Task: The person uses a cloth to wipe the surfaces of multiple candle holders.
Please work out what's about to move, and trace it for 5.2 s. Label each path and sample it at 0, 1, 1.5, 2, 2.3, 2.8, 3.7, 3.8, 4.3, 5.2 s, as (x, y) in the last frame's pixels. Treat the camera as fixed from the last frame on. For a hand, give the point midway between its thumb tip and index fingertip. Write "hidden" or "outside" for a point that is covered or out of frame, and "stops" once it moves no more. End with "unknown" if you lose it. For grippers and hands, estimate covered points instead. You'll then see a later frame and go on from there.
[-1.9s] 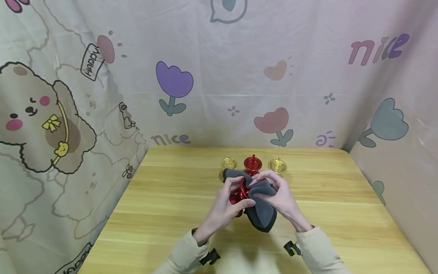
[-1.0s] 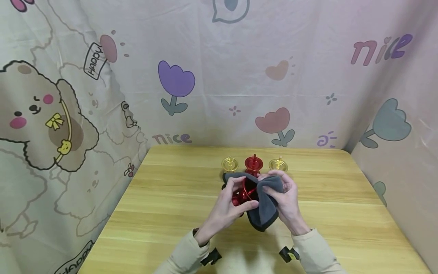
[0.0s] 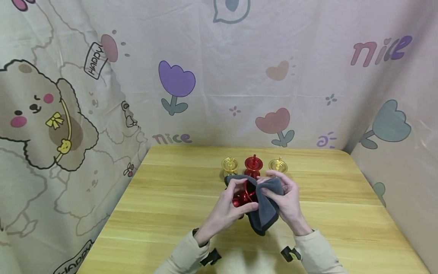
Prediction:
red metal candle holder: (244, 196) (239, 192) (245, 200) (247, 193) (249, 199) (248, 193) (249, 206) (250, 203) (246, 205) (252, 200)
dark gray cloth: (265, 205) (255, 202) (260, 201) (263, 195) (267, 199) (265, 195) (269, 202) (268, 199) (264, 202) (271, 196)
left hand: (250, 194) (242, 190) (244, 190) (247, 199) (242, 201) (243, 200) (240, 203) stops
right hand: (259, 183) (250, 204) (257, 199) (261, 190) (262, 193) (261, 190) (261, 195) (261, 194) (258, 195) (262, 190)

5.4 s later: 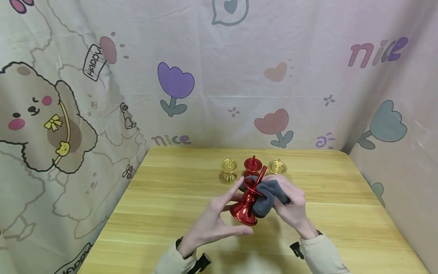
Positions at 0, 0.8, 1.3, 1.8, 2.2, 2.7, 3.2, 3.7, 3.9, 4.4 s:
red metal candle holder: (250, 198) (248, 196) (251, 202) (250, 207) (251, 199) (250, 203) (244, 194) (244, 188) stops
dark gray cloth: (268, 196) (266, 194) (269, 199) (269, 202) (269, 197) (269, 199) (265, 193) (259, 201) stops
left hand: (243, 205) (244, 201) (241, 203) (241, 205) (243, 206) (239, 203) (237, 197) (236, 192) stops
right hand: (262, 190) (261, 188) (261, 192) (262, 195) (262, 192) (260, 193) (262, 188) (258, 195) (254, 195) (254, 196)

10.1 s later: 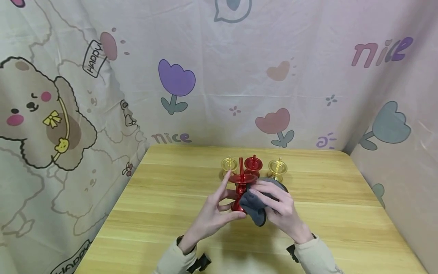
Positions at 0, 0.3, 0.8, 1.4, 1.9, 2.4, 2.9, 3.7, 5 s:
dark gray cloth: (255, 204) (260, 202) (253, 204) (251, 204) (251, 208) (257, 208) (251, 210) (250, 208) (248, 212)
left hand: (234, 192) (233, 193) (235, 192) (234, 193) (230, 189) (231, 193) (228, 190) stops
right hand: (253, 195) (253, 194) (252, 196) (252, 196) (250, 199) (253, 200) (250, 201) (248, 199) (246, 204)

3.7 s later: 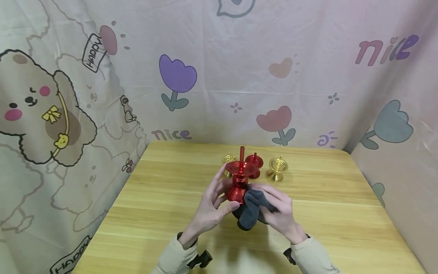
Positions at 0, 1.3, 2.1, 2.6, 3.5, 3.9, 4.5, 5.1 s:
red metal candle holder: (240, 181) (238, 183) (238, 180) (236, 184) (232, 194) (240, 180) (236, 180) (240, 176)
dark gray cloth: (252, 206) (249, 211) (249, 206) (252, 208) (252, 210) (258, 200) (251, 204) (254, 198)

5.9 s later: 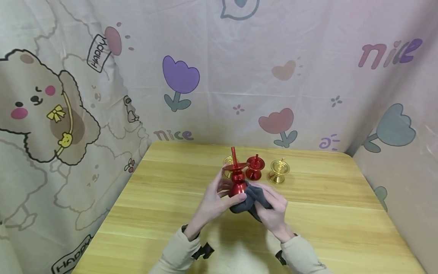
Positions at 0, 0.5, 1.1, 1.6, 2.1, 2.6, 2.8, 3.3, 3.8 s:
red metal candle holder: (237, 177) (238, 177) (237, 178) (237, 178) (237, 177) (225, 174) (219, 173) (207, 170) hidden
dark gray cloth: (251, 199) (255, 202) (251, 198) (254, 203) (255, 205) (267, 199) (271, 199) (275, 200) hidden
left hand: (233, 179) (234, 181) (232, 180) (234, 182) (231, 180) (218, 177) (212, 175) (200, 173) unknown
right hand: (250, 192) (251, 190) (250, 191) (250, 190) (253, 191) (272, 188) (277, 188) (282, 189) unknown

